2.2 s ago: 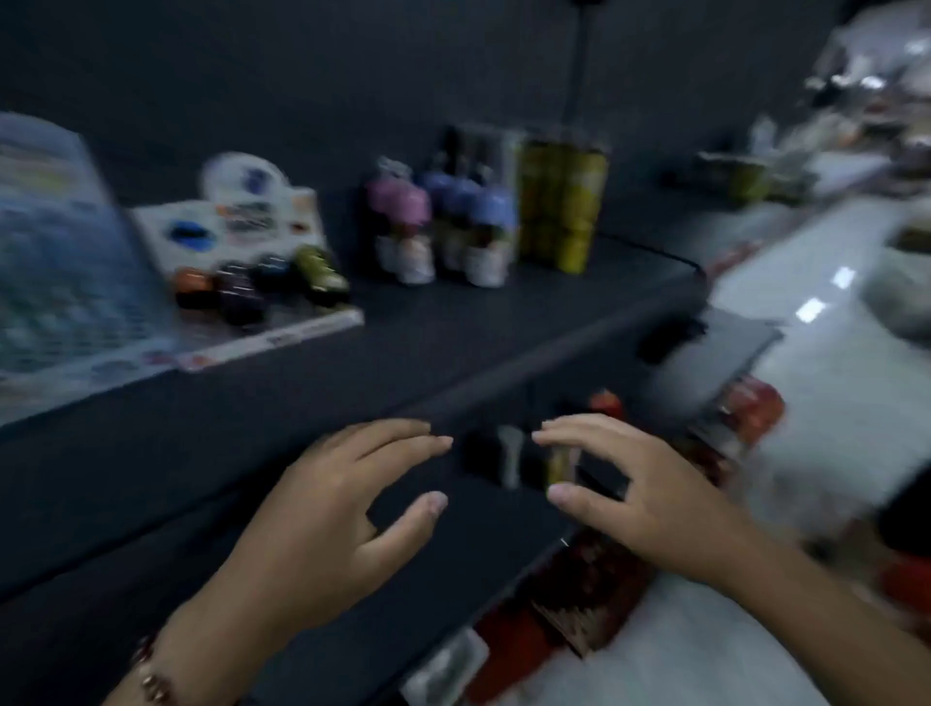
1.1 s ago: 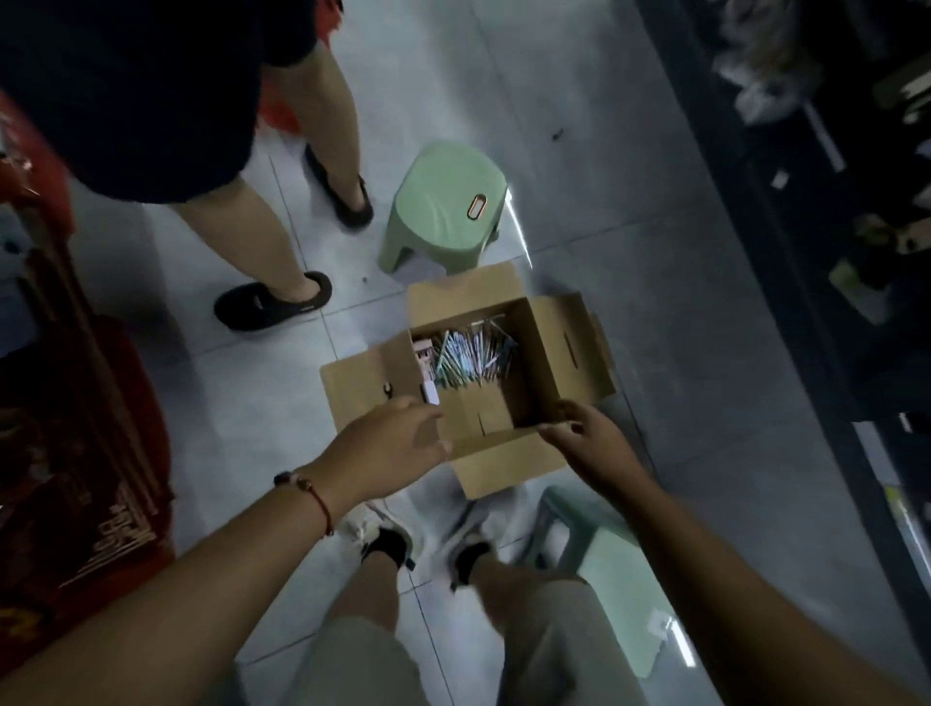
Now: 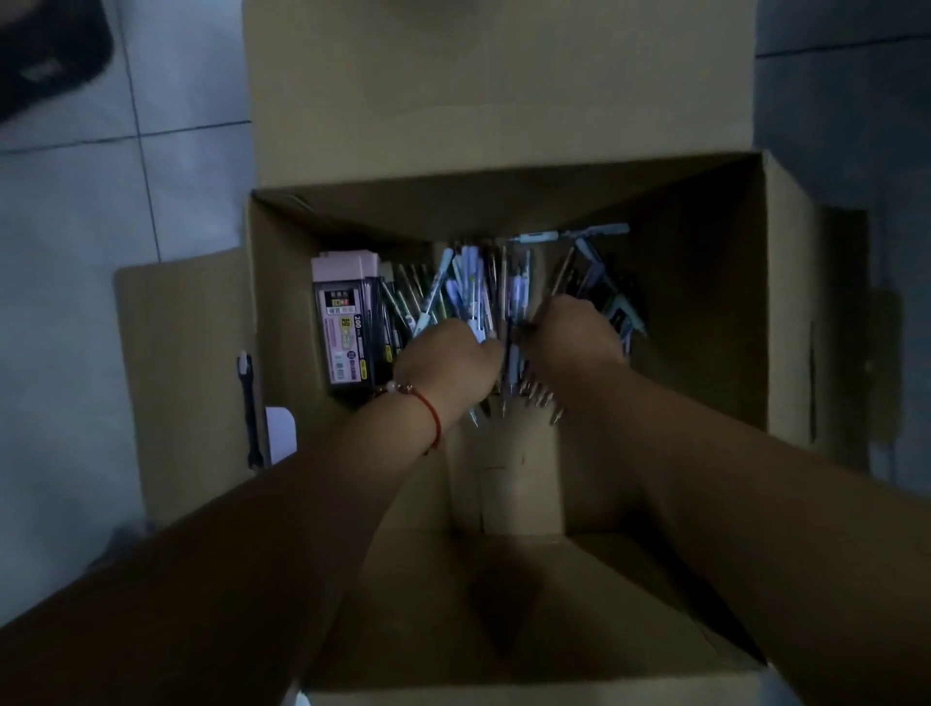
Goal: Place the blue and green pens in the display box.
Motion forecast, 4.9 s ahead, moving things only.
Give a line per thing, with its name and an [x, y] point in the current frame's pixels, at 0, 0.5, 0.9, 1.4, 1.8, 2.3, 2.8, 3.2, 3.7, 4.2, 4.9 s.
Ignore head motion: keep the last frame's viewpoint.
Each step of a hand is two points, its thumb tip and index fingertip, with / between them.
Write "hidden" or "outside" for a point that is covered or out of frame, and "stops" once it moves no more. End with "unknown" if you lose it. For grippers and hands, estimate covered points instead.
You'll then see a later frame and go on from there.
left hand: [491, 333]/[473, 368] [464, 379]/[458, 388] unknown
right hand: [527, 331]/[539, 336] [508, 339]/[526, 354] unknown

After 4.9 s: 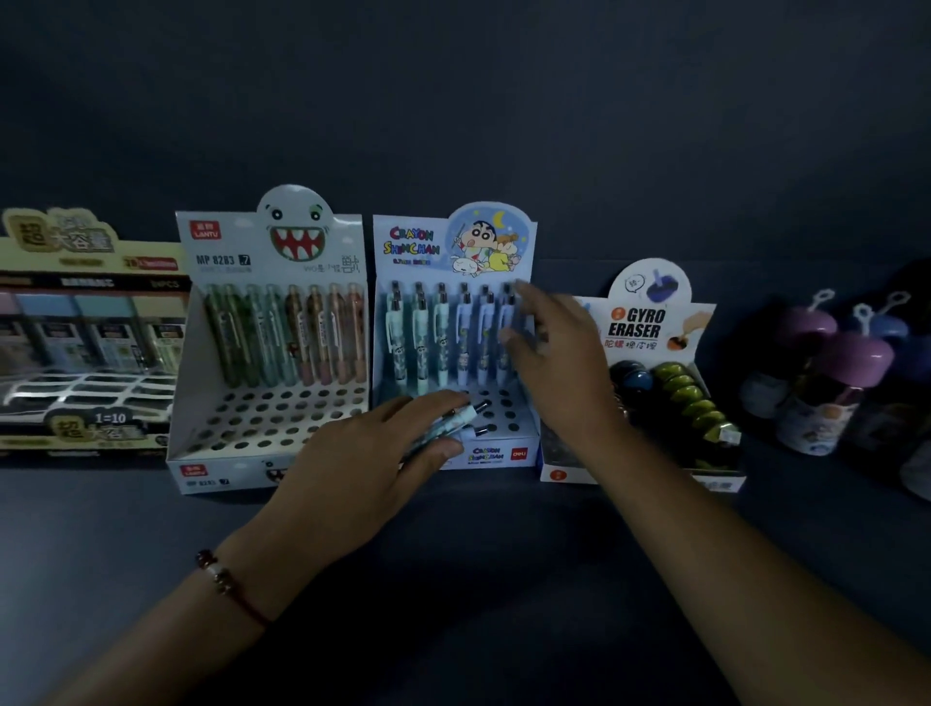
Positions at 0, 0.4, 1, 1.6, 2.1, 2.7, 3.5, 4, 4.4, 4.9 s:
blue pen: hidden [416, 388] [481, 362] [511, 344] [483, 342] [467, 321] [461, 346] [462, 330] stops
mint green pen: hidden hidden hidden hidden hidden hidden hidden [400, 404] [412, 395] [502, 324]
blue pen: [448, 431] [405, 400] [400, 388] [405, 411] [404, 413] [408, 413] [407, 420] [385, 423] [385, 418] [385, 413]
left hand: [461, 443]/[472, 385] [428, 409]/[435, 346] [411, 400]/[419, 340] [421, 412]/[430, 357] [422, 416]/[433, 361] [427, 419]/[442, 365] [432, 419]/[441, 368] [412, 412]/[418, 361] [402, 401]/[418, 359] [408, 405]/[415, 383]
right hand: [505, 326]/[515, 283] [431, 395]/[419, 391] [528, 324]/[509, 320] [534, 317]/[534, 283] [506, 308]/[502, 265] [480, 296]/[476, 270] [466, 325]/[466, 297] [411, 383]/[409, 367] [431, 376]/[429, 363] [533, 284]/[538, 270]

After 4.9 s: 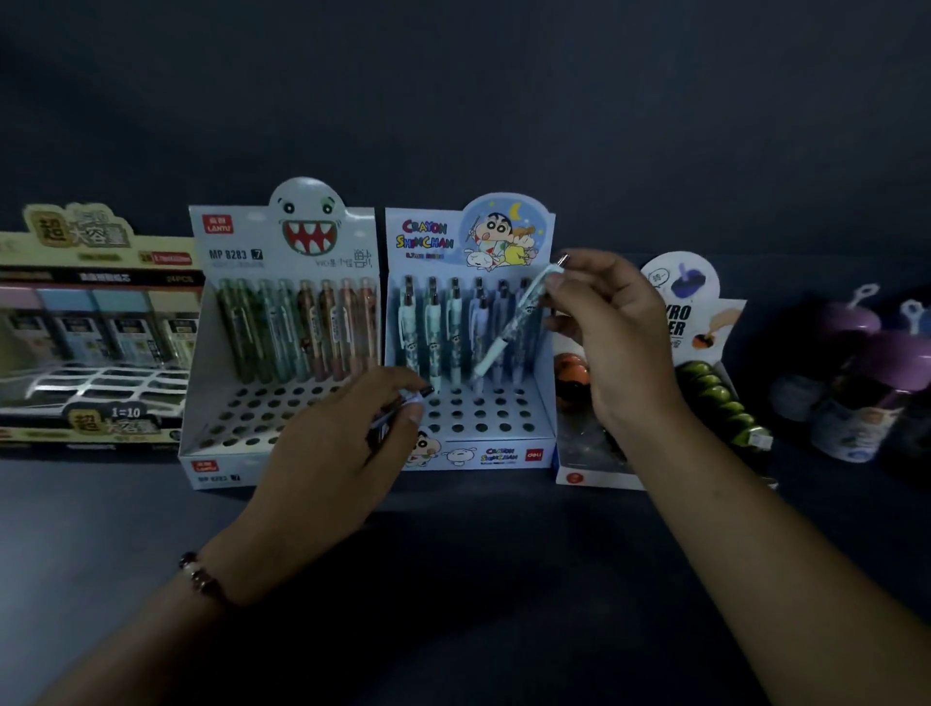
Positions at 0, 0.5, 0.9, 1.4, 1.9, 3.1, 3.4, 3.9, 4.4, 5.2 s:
mint green pen: [518, 320] [481, 343] [472, 351] [456, 343] stops
blue pen: [396, 412] [388, 414] [394, 413] [400, 408] [400, 408] [545, 316] [527, 334] [508, 336] [496, 345] [631, 438]
left hand: [419, 404]/[426, 381] [419, 406]/[429, 381] [423, 407]/[436, 388] [431, 410]/[443, 388] [429, 406]/[440, 384] [481, 485]/[499, 410] [486, 491]/[502, 416] [480, 490]/[501, 417] [477, 490]/[495, 426] outside
right hand: [551, 279]/[556, 263] [497, 310]/[500, 290] [481, 318]/[485, 301] [457, 314]/[457, 298] [462, 309]/[459, 283] [593, 248]/[585, 241] [547, 276]/[541, 259] [531, 275]/[528, 251] [510, 306]/[505, 285] outside

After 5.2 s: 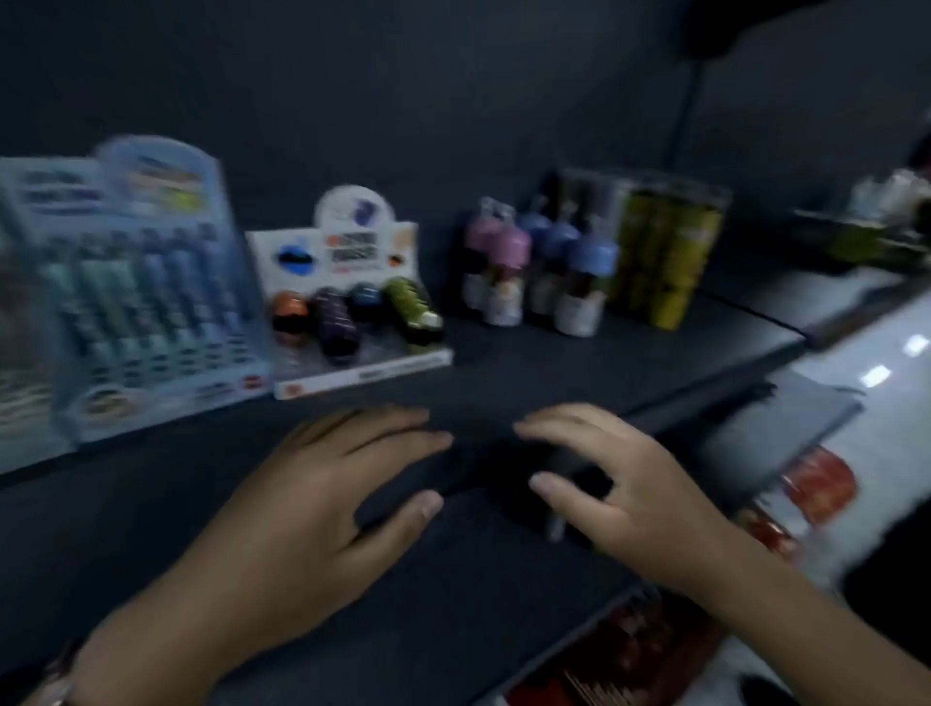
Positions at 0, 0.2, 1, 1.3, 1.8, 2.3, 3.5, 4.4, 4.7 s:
left hand: [441, 500]/[468, 434] [836, 684]/[818, 625] outside outside outside outside outside outside outside
right hand: [527, 477]/[506, 429] outside/[880, 660] outside outside outside outside outside outside outside

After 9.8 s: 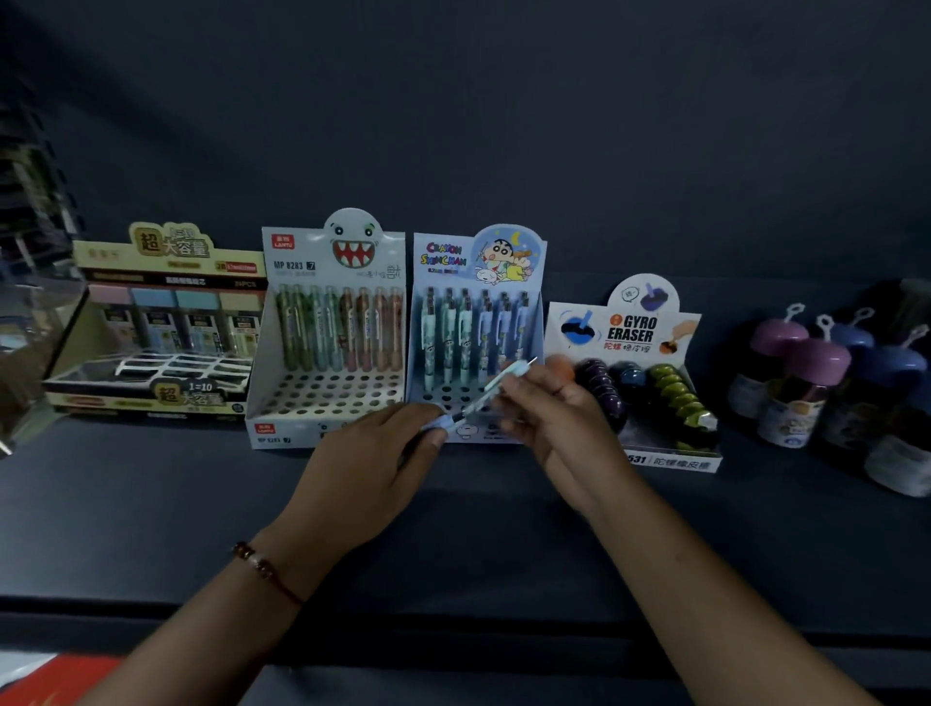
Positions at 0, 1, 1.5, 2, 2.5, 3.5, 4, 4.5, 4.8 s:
mint green pen: [490, 393] [452, 352] [446, 347] [445, 344] [445, 344] [445, 344] [445, 344] [445, 344] hidden
blue pen: [433, 424] [423, 423] [426, 425] [424, 425] [538, 391] [526, 341] [524, 342] [527, 344] hidden
left hand: [441, 427]/[446, 408] [427, 427]/[438, 407] [430, 430]/[441, 405] [432, 433]/[446, 406] [544, 402]/[549, 362] [530, 456]/[528, 426] [534, 456]/[531, 427] [553, 479]/[571, 449] outside
right hand: [502, 380]/[497, 374] [448, 334]/[458, 329] [443, 332]/[451, 330] [460, 359]/[462, 340] [565, 383]/[563, 365] [535, 315]/[533, 292] [528, 319]/[531, 303] [567, 346]/[569, 310] outside

